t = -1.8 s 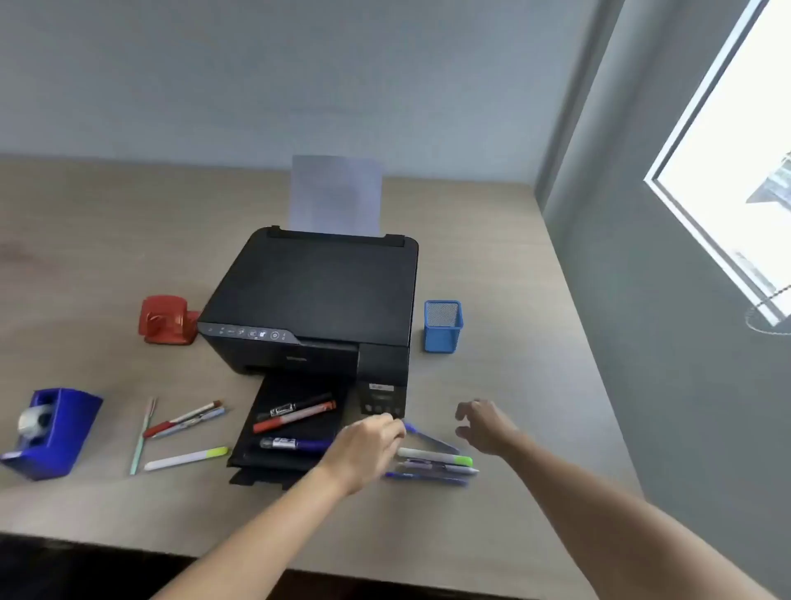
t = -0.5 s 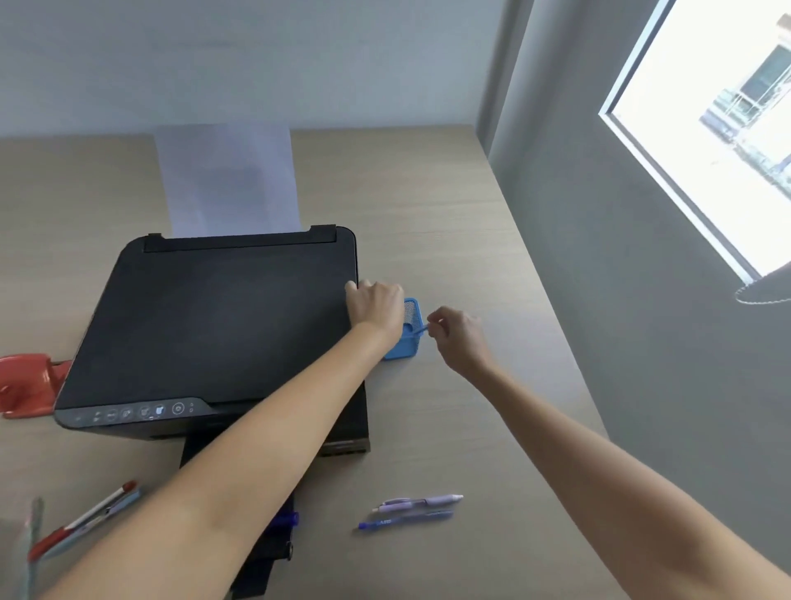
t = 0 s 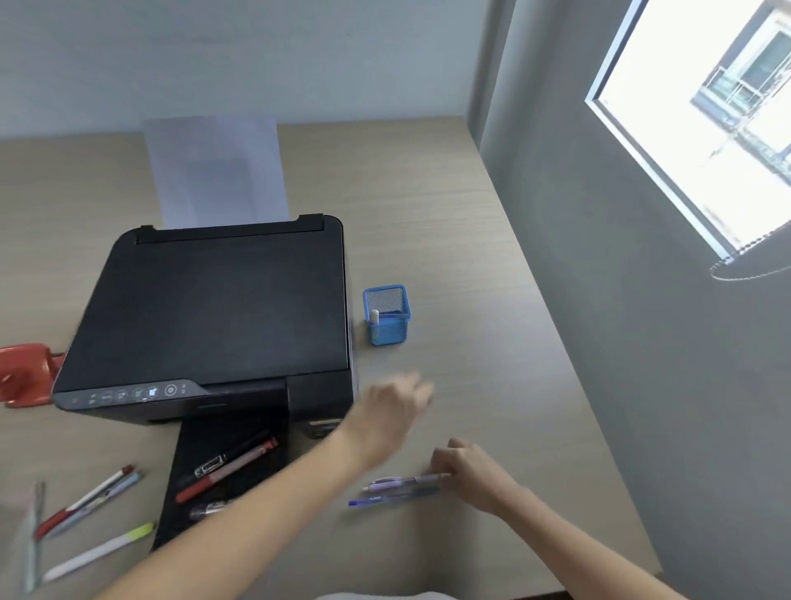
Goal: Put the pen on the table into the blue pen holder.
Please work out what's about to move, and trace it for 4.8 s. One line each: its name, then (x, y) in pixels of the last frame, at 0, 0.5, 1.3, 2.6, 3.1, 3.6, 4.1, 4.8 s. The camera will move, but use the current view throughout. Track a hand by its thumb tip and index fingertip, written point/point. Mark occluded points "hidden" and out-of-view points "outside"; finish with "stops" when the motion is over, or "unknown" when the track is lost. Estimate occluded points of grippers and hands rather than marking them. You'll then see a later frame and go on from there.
lavender click pen: (405, 482) (455, 419) (393, 320) hidden hidden hidden hidden hidden
blue ballpoint pen: (393, 497) (410, 466) (376, 313) hidden hidden hidden hidden hidden
blue marker: (215, 508) (215, 508) (215, 508) (320, 493) (441, 321) (406, 293) (403, 302) (403, 302)
red and black marker pair: (226, 465) (226, 465) hidden (237, 452) (209, 357) (378, 306) (372, 297) (372, 297)
left hand: (410, 403)/(418, 401) (385, 479)/(380, 476) (375, 306)/(373, 293) (202, 477)/(205, 454) (189, 390)/(219, 370) (375, 294)/(371, 289) (380, 275)/(377, 254) outside
right hand: (445, 480)/(441, 471) (494, 418)/(489, 425) (438, 344)/(430, 339) (358, 491)/(353, 493) (477, 329)/(468, 328) (415, 286)/(419, 288) (410, 275)/(403, 267) (63, 510)/(68, 513)

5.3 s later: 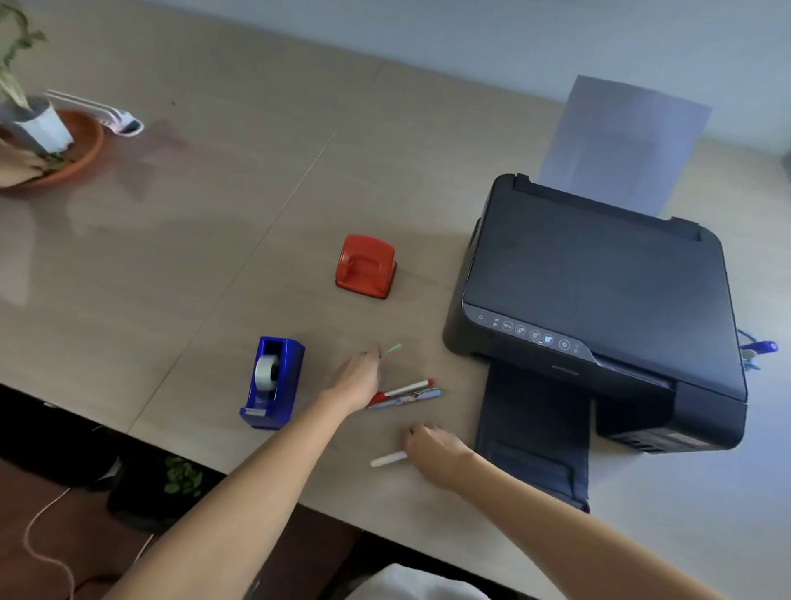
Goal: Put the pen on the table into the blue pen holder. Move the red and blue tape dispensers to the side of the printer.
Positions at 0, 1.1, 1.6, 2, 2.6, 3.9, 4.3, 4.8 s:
mint green pen: (386, 353) (481, 273) outside (745, 334) hidden hidden hidden hidden
red and white pen: (402, 391) (499, 267) outside (764, 329) hidden hidden hidden hidden
light blue pen: (405, 400) (629, 335) outside (783, 323) hidden hidden hidden hidden
white highlighter with yellow cap: (398, 456) (662, 333) outside (789, 332) hidden hidden hidden hidden
blue mesh pen holder: (749, 353) (749, 353) (749, 353) (749, 353) (734, 342) hidden hidden hidden
blue tape dispenser: (272, 382) (272, 382) hidden hidden hidden (283, 363) (285, 379) (305, 313)
red hole punch: (366, 266) (366, 266) (366, 266) (366, 266) (366, 266) (366, 266) (363, 268) (384, 227)
left hand: (372, 364)/(372, 359) (487, 270)/(504, 267) outside (776, 322)/(781, 314) (747, 276)/(717, 304) (313, 366)/(268, 361) (284, 376)/(263, 367) (319, 300)/(290, 296)
right hand: (426, 447)/(417, 437) (635, 344)/(627, 354) outside (783, 319)/(772, 329) outside/(738, 322) (442, 201)/(435, 229) (374, 265)/(386, 256) (402, 220)/(409, 219)

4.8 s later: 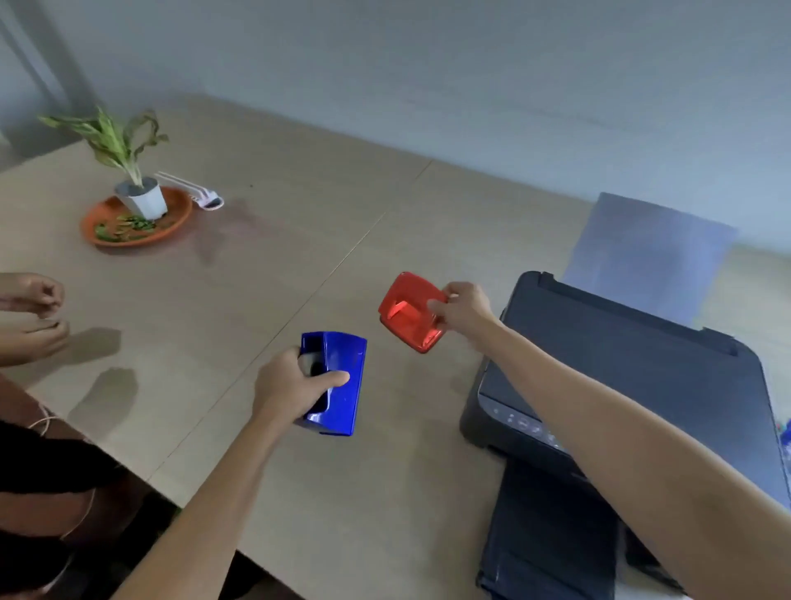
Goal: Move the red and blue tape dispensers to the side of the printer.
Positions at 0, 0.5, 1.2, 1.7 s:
blue tape dispenser: (331, 382) outside outside (777, 549)
red hole punch: (414, 312) outside outside outside
left hand: (345, 376)/(320, 368) outside/(764, 421) outside/(781, 525) outside/(753, 511)
right hand: (431, 307)/(437, 308) outside outside outside

